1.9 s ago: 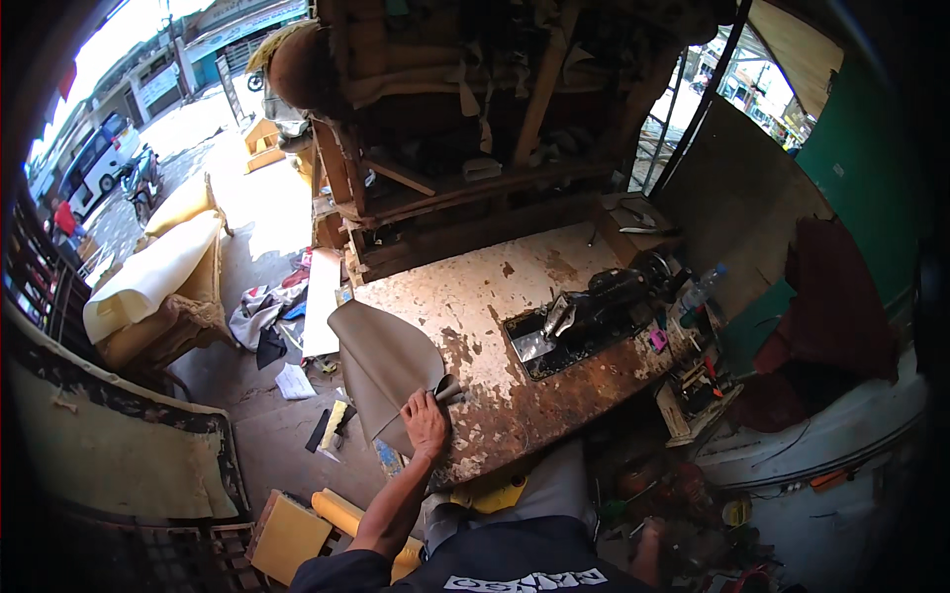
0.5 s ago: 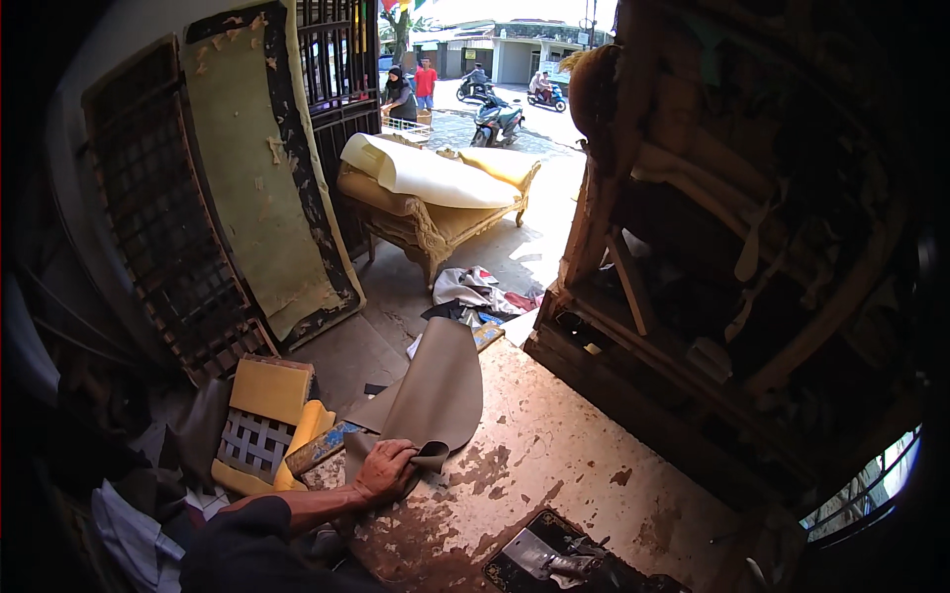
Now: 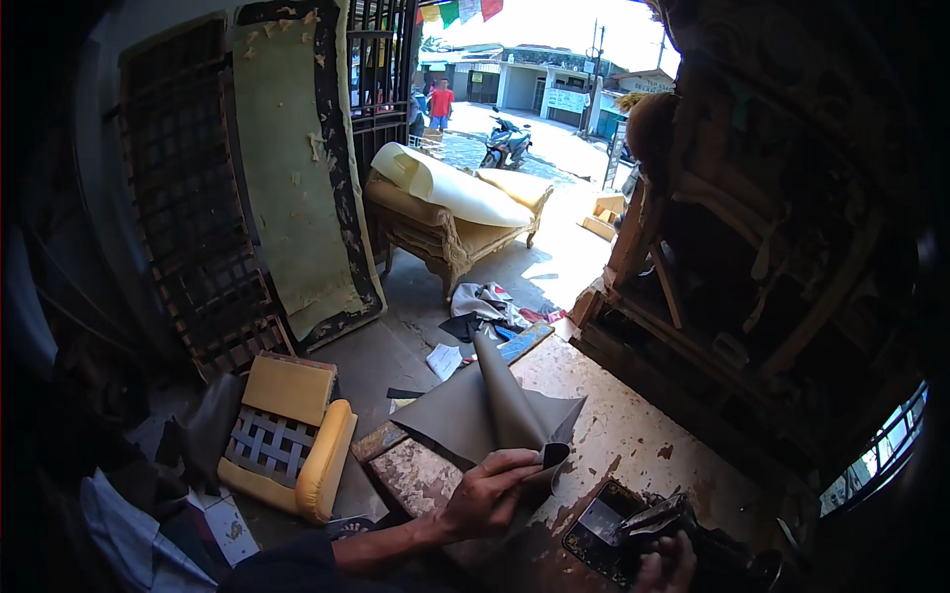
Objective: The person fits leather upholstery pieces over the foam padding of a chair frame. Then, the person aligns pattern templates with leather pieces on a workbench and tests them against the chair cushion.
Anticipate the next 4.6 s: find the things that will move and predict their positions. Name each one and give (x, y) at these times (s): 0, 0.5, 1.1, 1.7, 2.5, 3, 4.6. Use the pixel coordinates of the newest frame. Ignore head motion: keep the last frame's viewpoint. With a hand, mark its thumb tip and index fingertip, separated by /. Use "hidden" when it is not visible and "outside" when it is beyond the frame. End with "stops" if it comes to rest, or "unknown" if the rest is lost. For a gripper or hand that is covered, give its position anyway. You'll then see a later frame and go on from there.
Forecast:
large grey-brown leather panel: (490, 415) (445, 521) (463, 456) (438, 358) (498, 462) (731, 466) (470, 490)
small rounded leather piece with printed backing: hidden hidden hidden hidden (578, 381) (752, 491) (547, 438)
left hand: (518, 481)/(539, 465) (397, 480)/(417, 459) (440, 430)/(470, 400) (475, 195)/(490, 167) (449, 360)/(486, 311) (560, 469)/(633, 332) (469, 451)/(490, 435)
right hand: (643, 560)/(697, 531) (503, 479)/(507, 457) (433, 469)/(484, 427) (770, 218)/(762, 198) (651, 360)/(648, 336) (879, 267)/(875, 238) (504, 532)/(520, 515)

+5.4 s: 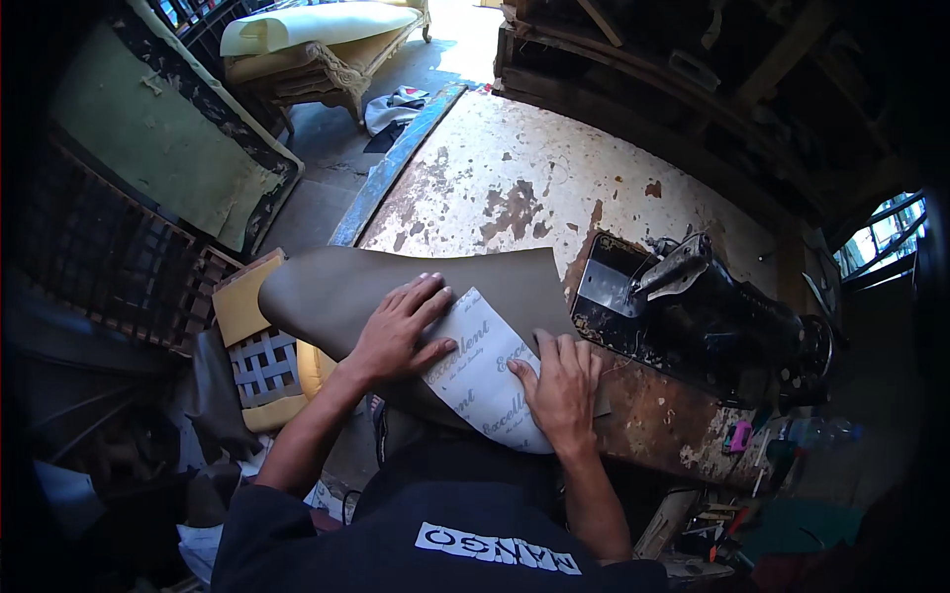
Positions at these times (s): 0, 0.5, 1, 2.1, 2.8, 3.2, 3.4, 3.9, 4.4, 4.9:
large grey-brown leather panel: (408, 304) (400, 313) (400, 313) (398, 322) (437, 286) (436, 297) (438, 285) (432, 286) (421, 284) (412, 270)
small rounded leather piece with printed backing: (487, 371) (502, 373) (467, 302) (542, 348) (535, 336) (544, 340) (554, 343) (556, 346) (524, 332) (474, 345)
left hand: (450, 340)/(452, 295) (464, 291)/(454, 283) (405, 256)/(396, 242) (406, 297)/(376, 267) (427, 262)/(411, 235) (396, 256)/(381, 228) (384, 238)/(371, 210) (377, 241)/(364, 212) (369, 251)/(356, 221) (365, 248)/(354, 218)
right hand: (518, 361)/(540, 332) (535, 363)/(552, 339) (571, 351)/(571, 338) (581, 352)/(573, 334) (567, 314)/(551, 294) (576, 339)/(577, 310) (600, 340)/(592, 316) (603, 334)/(589, 317) (548, 351)/(567, 303) (503, 361)/(517, 328)

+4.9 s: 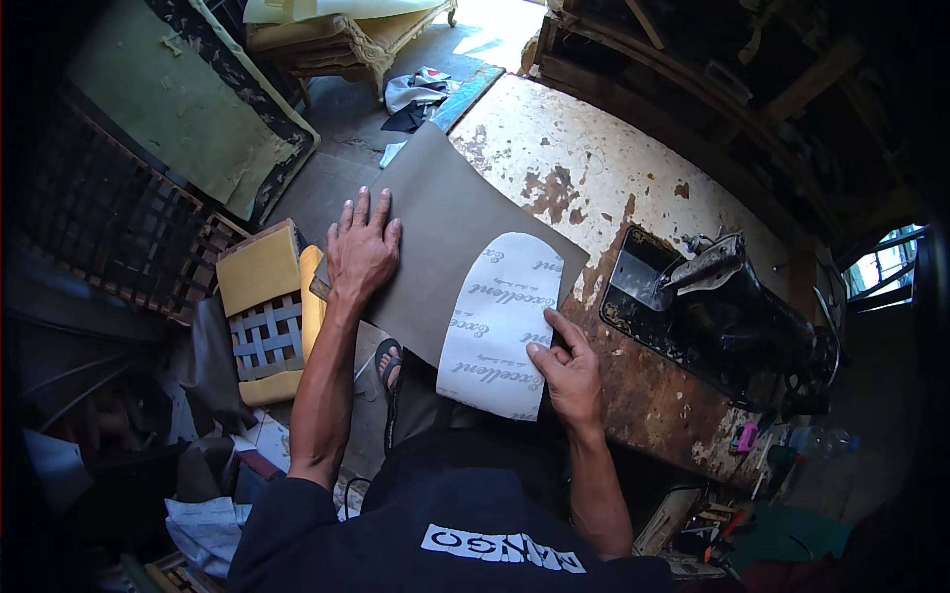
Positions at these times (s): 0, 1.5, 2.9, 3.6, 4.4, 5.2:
large grey-brown leather panel: (442, 245) (450, 271) (236, 283) (229, 323) (289, 365) (329, 365)
small rounded leather piece with printed backing: (502, 326) (632, 354) (465, 287) (423, 290) (368, 275) (400, 265)
left hand: (394, 219)/(383, 188) (482, 379)/(510, 348) (171, 305)/(184, 292) (176, 316)/(183, 296) (217, 351)/(236, 349) (256, 340)/(276, 341)
right hand: (533, 344)/(546, 311) (669, 341)/(677, 293) (491, 277)/(456, 244) (441, 239)/(421, 204) (369, 322)/(369, 298) (435, 232)/(421, 223)

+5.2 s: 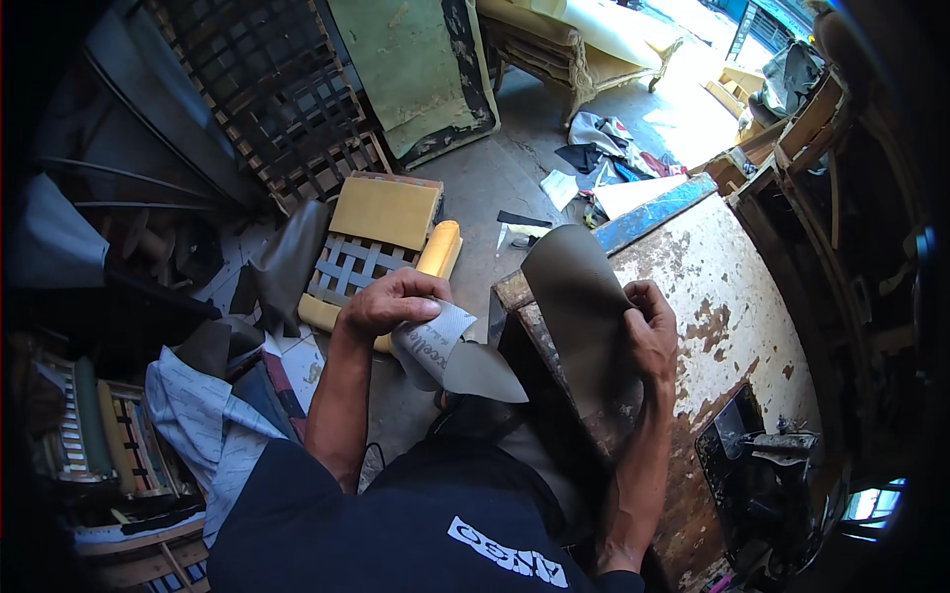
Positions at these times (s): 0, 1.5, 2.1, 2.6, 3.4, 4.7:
large grey-brown leather panel: (453, 356) (420, 274) (475, 321) stops
small rounded leather piece with printed backing: (582, 314) (483, 288) (617, 371) (648, 366) (521, 289) (332, 178)
chair frame with yellow foam and webbing: (378, 255) (378, 255) (378, 255) (359, 239) (294, 208) (298, 217)
left hand: (433, 308)/(443, 316) (448, 300)/(420, 275) (482, 350)/(476, 339) (418, 330)/(412, 303) (231, 295)/(235, 263) (210, 300)/(213, 284)
right hand: (627, 306)/(620, 292) (451, 223)/(451, 243) (669, 308)/(667, 312) (683, 301)/(688, 307) (518, 230)/(532, 226) (312, 178)/(322, 188)

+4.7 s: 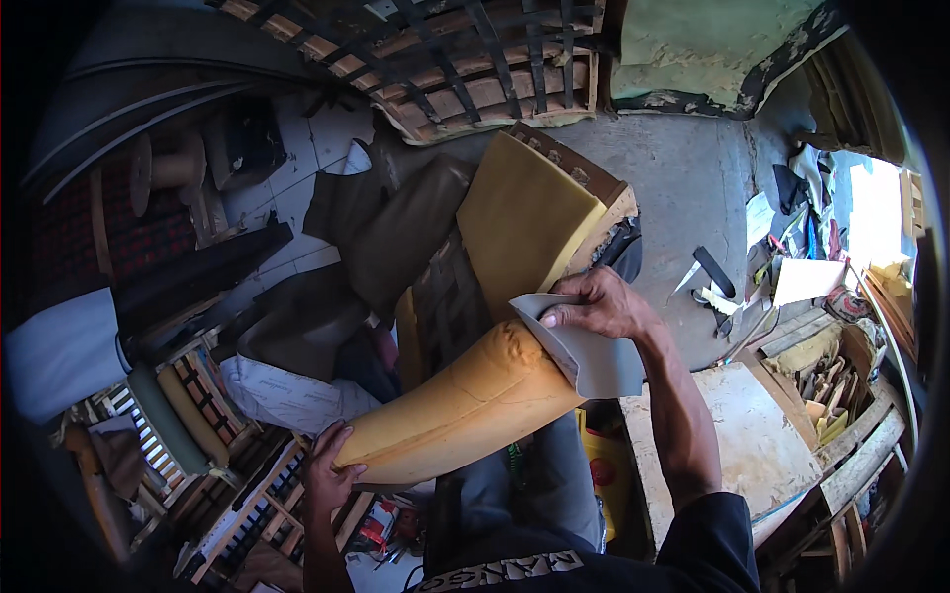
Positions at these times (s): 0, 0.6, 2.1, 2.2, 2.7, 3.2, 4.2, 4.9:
large grey-brown leather panel: (616, 351) (616, 351) (642, 557) (521, 520) (441, 391) (391, 415) (388, 395) (394, 384)
small rounded leather piece with printed backing: (586, 348) (562, 330) (395, 497) (365, 487) (326, 470) hidden hidden hidden
chair frame with yellow foam and webbing: (482, 311) (540, 313) (271, 432) stops
left hand: (364, 465)/(349, 426) (518, 342)/(530, 311) outside/(442, 481) (336, 581)/(362, 527) (379, 504)/(384, 480) (291, 443)/(286, 423) (298, 429)/(295, 423) (307, 426)/(304, 418)
right hand: (545, 324)/(549, 309) (557, 304)/(566, 261) outside outside/(529, 578) (496, 433)/(501, 415) (508, 415)/(545, 419) (508, 277)/(522, 245) (496, 271)/(514, 255)

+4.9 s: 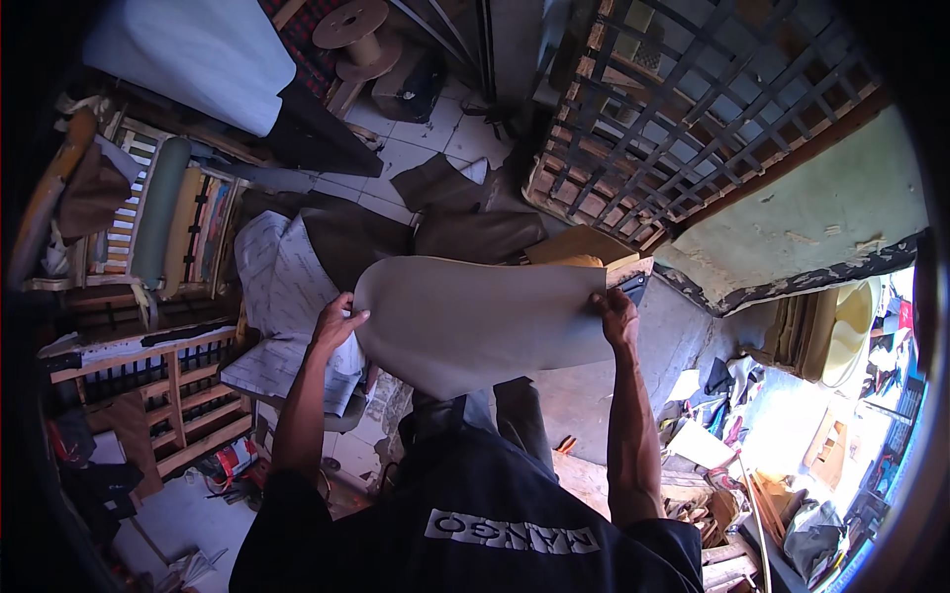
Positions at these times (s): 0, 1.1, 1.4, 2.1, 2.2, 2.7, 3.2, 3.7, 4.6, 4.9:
large grey-brown leather panel: (482, 319) (487, 326) (486, 330) (504, 383) (507, 379) hidden hidden hidden (411, 316) (411, 316)
brown leather piece with curled corner: (441, 184) (441, 184) (441, 184) (441, 184) (441, 184) (441, 184) (441, 184) (454, 168) (492, 346) (471, 371)
left hand: (364, 309)/(359, 303) (371, 319)/(358, 313) (376, 301)/(365, 295) (392, 345)/(389, 350) (393, 350)/(389, 353) (394, 365)/(392, 366) (382, 377)/(381, 381) (379, 373)/(380, 378) (516, 375)/(476, 305) (421, 392)/(403, 377)
right hand: (595, 293)/(599, 293) (597, 281)/(599, 276) (595, 290)/(601, 293) (609, 346)/(619, 350) (612, 350)/(621, 343) (492, 225)/(493, 222) (481, 201)/(479, 199) (469, 143)/(462, 139) (498, 340)/(487, 321) (503, 362)/(517, 335)

